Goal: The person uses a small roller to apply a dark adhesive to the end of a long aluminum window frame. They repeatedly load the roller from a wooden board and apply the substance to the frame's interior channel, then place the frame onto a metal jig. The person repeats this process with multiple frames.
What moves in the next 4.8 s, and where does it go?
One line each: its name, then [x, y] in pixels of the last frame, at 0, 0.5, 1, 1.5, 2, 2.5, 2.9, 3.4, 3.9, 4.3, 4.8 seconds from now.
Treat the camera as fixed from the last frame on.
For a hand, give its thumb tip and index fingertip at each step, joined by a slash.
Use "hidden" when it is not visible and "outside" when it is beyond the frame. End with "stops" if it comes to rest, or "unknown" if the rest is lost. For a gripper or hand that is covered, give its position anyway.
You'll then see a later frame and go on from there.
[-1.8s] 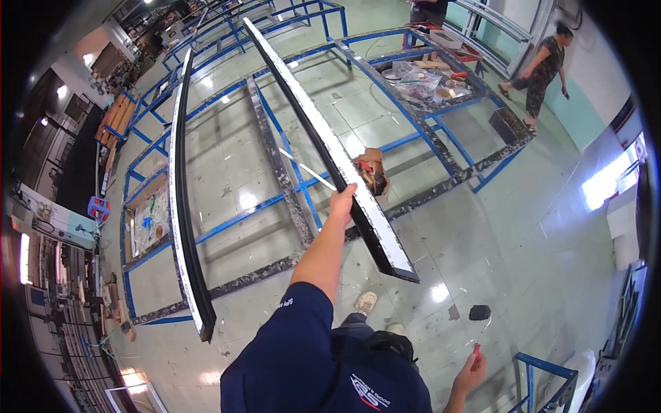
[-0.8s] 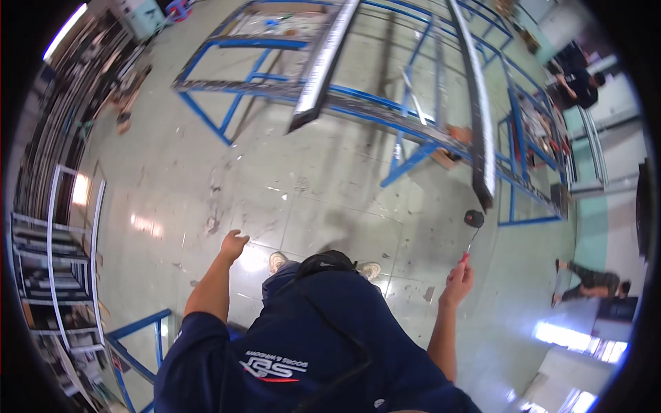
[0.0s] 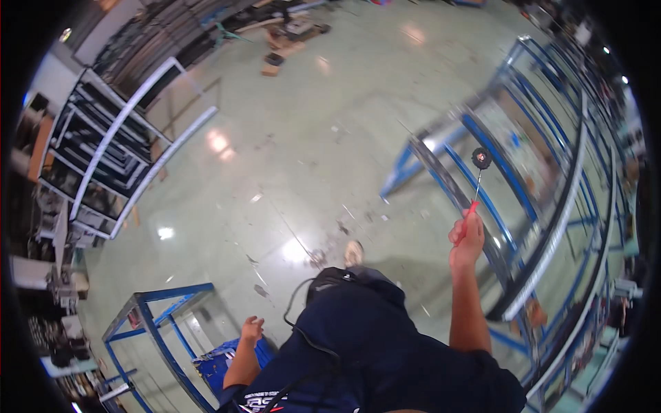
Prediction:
small roller with red handle: [477, 191] [367, 22] [436, 36] outside [488, 10] outside [514, 1] [524, 8] [538, 20] [550, 35] [567, 50]
left hand: [264, 320]/[259, 316] [258, 243]/[261, 251] [290, 20]/[287, 15] [329, 60]/[323, 66] outside [410, 14]/[408, 15] outside [468, 0]/[466, 2] [497, 6]/[496, 7] [540, 27]/[542, 29] [569, 57]/[571, 60]
right hand: [473, 214]/[465, 213] [368, 36]/[365, 39] [428, 40]/[429, 43] [454, 2]/[453, 3] [484, 10]/[483, 12] outside [510, 1]/[510, 2] [520, 7]/[520, 7] [533, 17]/[533, 18] [547, 33]/[546, 34] [565, 49]/[565, 50]

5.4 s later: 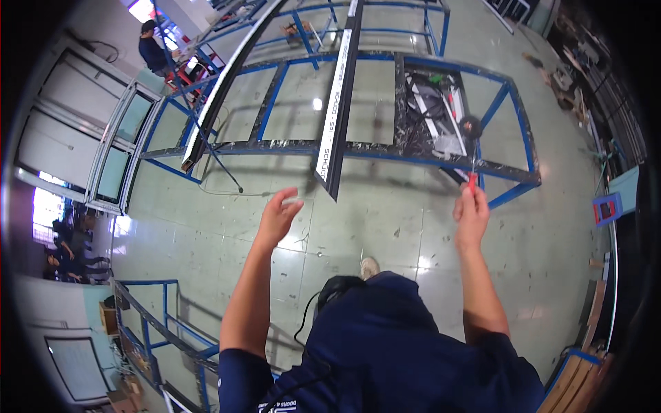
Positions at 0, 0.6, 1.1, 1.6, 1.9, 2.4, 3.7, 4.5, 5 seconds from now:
small roller with red handle: [473, 163] [452, 263] [412, 314] [381, 244] [358, 227] [339, 200] [361, 255] [384, 268] [389, 273]
long dark aluminum profile with white film: [344, 77] [330, 49] [327, 65] [343, 82] [356, 86] [354, 82] [352, 46] [345, 44] [344, 42]
left hand: [299, 205]/[293, 191] [328, 112]/[328, 121] [330, 109]/[347, 115] [346, 103]/[355, 112] [360, 102]/[367, 111] [356, 99]/[363, 110] [369, 109]/[359, 115] stops
right hand: [466, 189]/[462, 186] [428, 278]/[429, 275] [373, 325]/[380, 322] [353, 261]/[366, 259] [345, 247]/[350, 248] [334, 219]/[341, 221] [348, 270]/[350, 273] [368, 283]/[371, 287] [378, 288]/[375, 291]

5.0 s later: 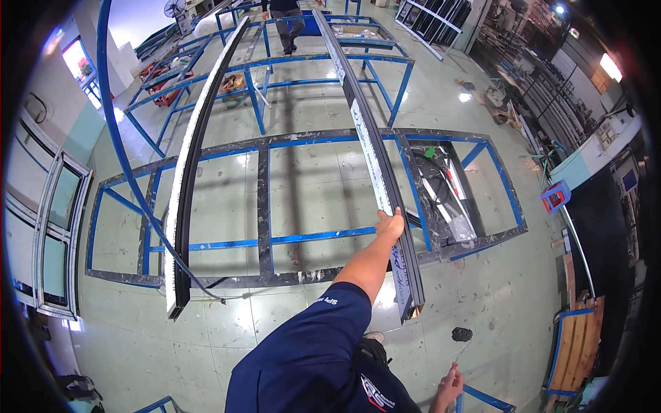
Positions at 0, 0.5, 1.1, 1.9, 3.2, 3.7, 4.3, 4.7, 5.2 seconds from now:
small roller with red handle: [458, 356] [460, 353] [466, 348] [421, 338] [417, 317] [414, 334] [408, 337] [399, 336] [400, 324]
long dark aluminum profile with white film: [366, 129] [363, 126] [360, 117] [379, 187] [379, 200] stops
left hand: [398, 209]/[378, 212] [397, 207]/[375, 211] [401, 209]/[377, 213] [383, 201]/[388, 208] [381, 197]/[383, 204] stops
right hand: [455, 370]/[451, 372] [453, 370]/[450, 371] [458, 365]/[460, 365] [422, 355]/[418, 356] [416, 336]/[414, 337] [410, 353]/[408, 356] [406, 355]/[404, 356] [399, 355]/[398, 356] [398, 342]/[400, 344]

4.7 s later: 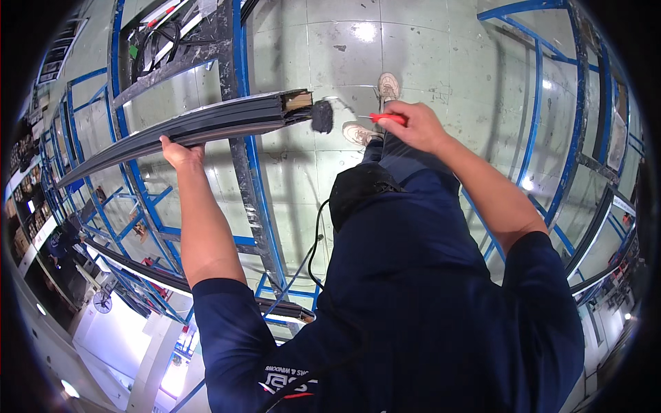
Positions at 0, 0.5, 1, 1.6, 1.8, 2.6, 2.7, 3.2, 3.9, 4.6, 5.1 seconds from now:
small roller with red handle: [352, 113] [323, 119] [320, 119] [321, 105] [330, 102] [329, 87] [327, 87] [342, 91] [330, 84] [362, 71] [353, 83]
right hand: [384, 121]/[389, 117] [353, 129]/[360, 121] [351, 128]/[358, 121] [353, 114]/[360, 109] [364, 115]/[370, 111] [367, 103]/[373, 101] [366, 102]/[373, 100] [374, 97]/[382, 96] [366, 96]/[375, 89] [397, 88]/[402, 88] [387, 94]/[396, 89]

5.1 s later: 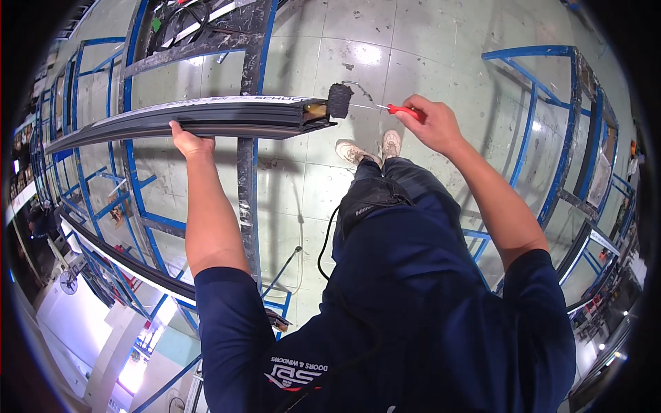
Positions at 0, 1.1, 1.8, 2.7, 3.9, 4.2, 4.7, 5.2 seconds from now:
small roller with red handle: [370, 100] [445, 128] [438, 143] [371, 312] [293, 322] [295, 320] [304, 314] [290, 320]
long dark aluminum profile with white film: [124, 263] [124, 263] [124, 263] [204, 276] stops
long dark aluminum profile with white film: [176, 118] [167, 129] [181, 359] stops
left hand: [171, 123]/[185, 109] [186, 139]/[200, 115] [279, 284]/[279, 263] [230, 296]/[229, 292] [228, 308]/[230, 302] [227, 309]/[230, 303] [226, 309]/[229, 299] [225, 308]/[229, 296]
right hand: [399, 116]/[407, 113] [460, 149]/[459, 150] [457, 169]/[455, 168] [380, 325]/[379, 319] [307, 329]/[312, 329] [309, 327]/[315, 326] [318, 322]/[326, 320] [305, 326]/[314, 321]

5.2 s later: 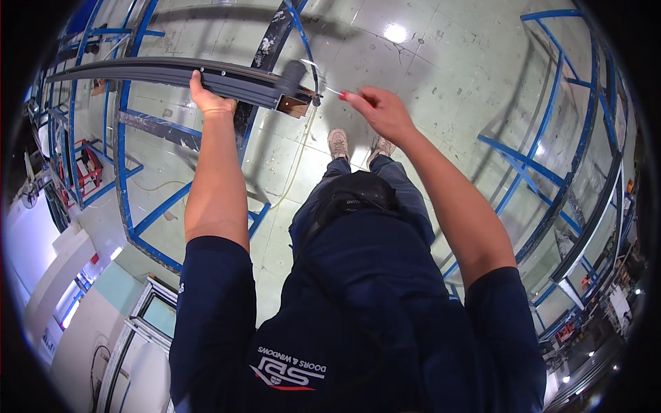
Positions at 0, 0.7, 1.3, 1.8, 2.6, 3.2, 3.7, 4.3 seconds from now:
small roller with red handle: [320, 85] [334, 103] [316, 109] [317, 102] [337, 112] [352, 117] [339, 107] [343, 106]
right hand: [349, 99]/[361, 109] [354, 120]/[366, 130] [338, 126]/[351, 134] [346, 120]/[360, 132] [361, 131]/[372, 141] [371, 139]/[378, 152] [360, 130]/[364, 145] [366, 127]/[367, 141]

